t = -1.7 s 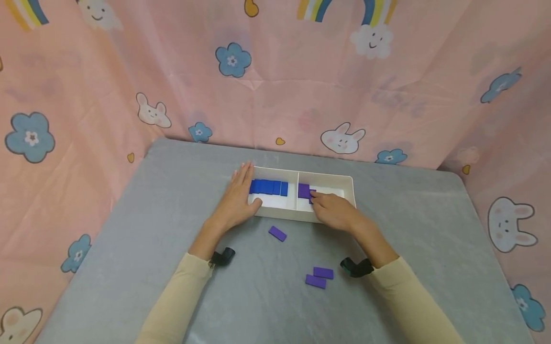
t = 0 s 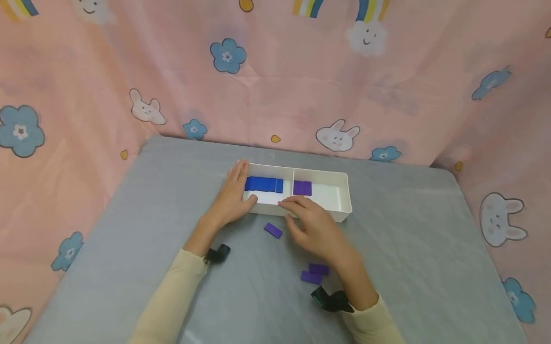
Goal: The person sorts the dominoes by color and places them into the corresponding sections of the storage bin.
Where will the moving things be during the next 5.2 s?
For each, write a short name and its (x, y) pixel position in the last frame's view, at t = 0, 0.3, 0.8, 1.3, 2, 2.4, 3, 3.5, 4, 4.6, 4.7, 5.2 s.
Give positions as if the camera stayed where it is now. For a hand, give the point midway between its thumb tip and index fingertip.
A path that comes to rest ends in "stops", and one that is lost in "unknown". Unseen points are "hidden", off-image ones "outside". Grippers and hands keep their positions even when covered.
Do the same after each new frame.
purple domino: (273, 230) (272, 230) (272, 232) (272, 233) (272, 233) (275, 231) (282, 221) (300, 202) (307, 196) (319, 195) (320, 195) (319, 201)
right hand: (289, 210) (274, 226) (275, 232) (276, 232) (277, 232) (279, 230) (287, 220) (304, 205) (312, 197) (322, 197) stops

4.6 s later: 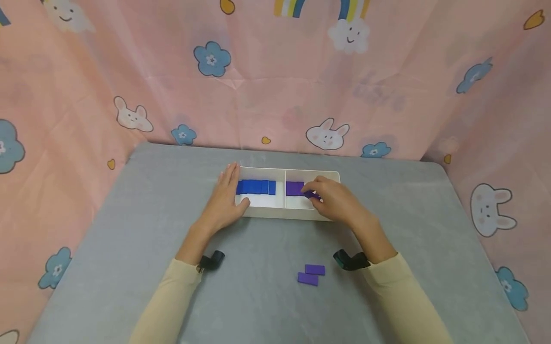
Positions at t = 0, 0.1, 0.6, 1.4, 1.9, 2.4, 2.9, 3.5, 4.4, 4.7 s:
right hand: (314, 196) (314, 196) (317, 195) (321, 206) (316, 199) (313, 192) (313, 192) (313, 190) (313, 188) (308, 213)

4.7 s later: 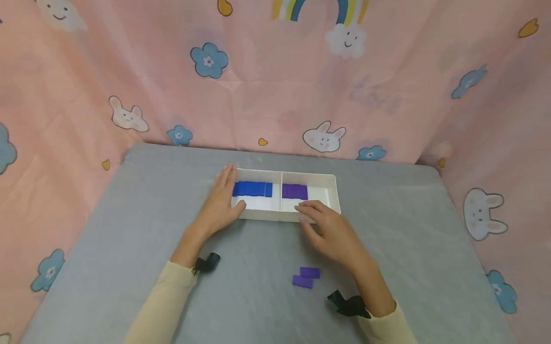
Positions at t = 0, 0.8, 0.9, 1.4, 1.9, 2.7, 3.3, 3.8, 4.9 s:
purple domino: (310, 272) (308, 272) (309, 272) (310, 273) (308, 272) (307, 262) (307, 250) (308, 233) (312, 198)
right hand: (304, 216) (311, 269) (312, 273) (315, 273) (313, 269) (310, 262) (310, 250) (312, 231) (315, 200)

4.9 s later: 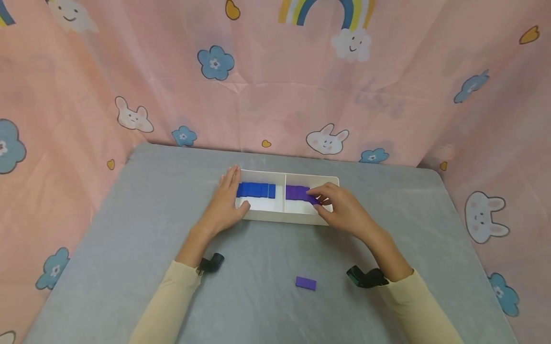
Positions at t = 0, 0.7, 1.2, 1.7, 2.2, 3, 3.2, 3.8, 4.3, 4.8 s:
right hand: (319, 201) (320, 203) (323, 200) (325, 210) (325, 212) (323, 209) (320, 207) (318, 208) (317, 199) (316, 195)

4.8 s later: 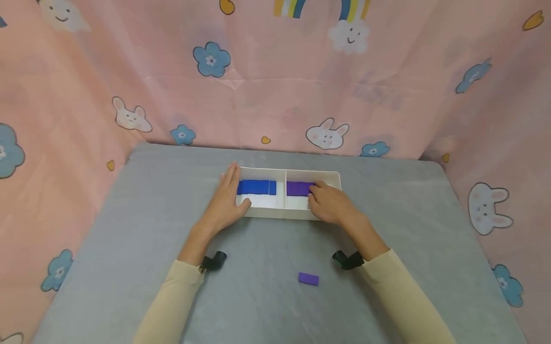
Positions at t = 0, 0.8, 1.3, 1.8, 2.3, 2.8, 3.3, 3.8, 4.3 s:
purple domino: (308, 279) (308, 279) (308, 279) (308, 279) (309, 280) (307, 279) (308, 275) (310, 266) (313, 254)
right hand: (317, 190) (318, 213) (312, 243) (306, 267) (306, 277) (308, 277) (311, 273) (314, 264) (315, 252)

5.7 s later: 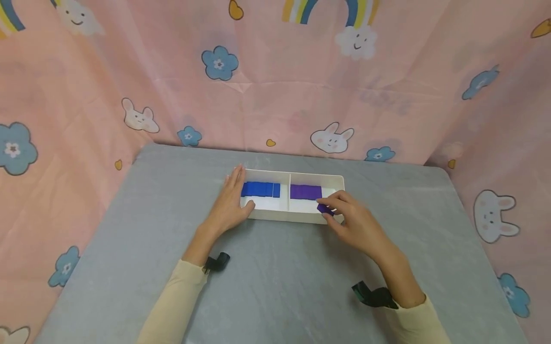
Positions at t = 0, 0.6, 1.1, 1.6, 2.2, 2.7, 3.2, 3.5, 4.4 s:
purple domino: (325, 209) (329, 198) (330, 197) (325, 206) (320, 207) (322, 205) (323, 202) (321, 202) (325, 198)
right hand: (328, 210) (330, 198) (332, 196) (334, 193) (334, 213) (320, 205) (318, 210) (321, 205) (324, 201)

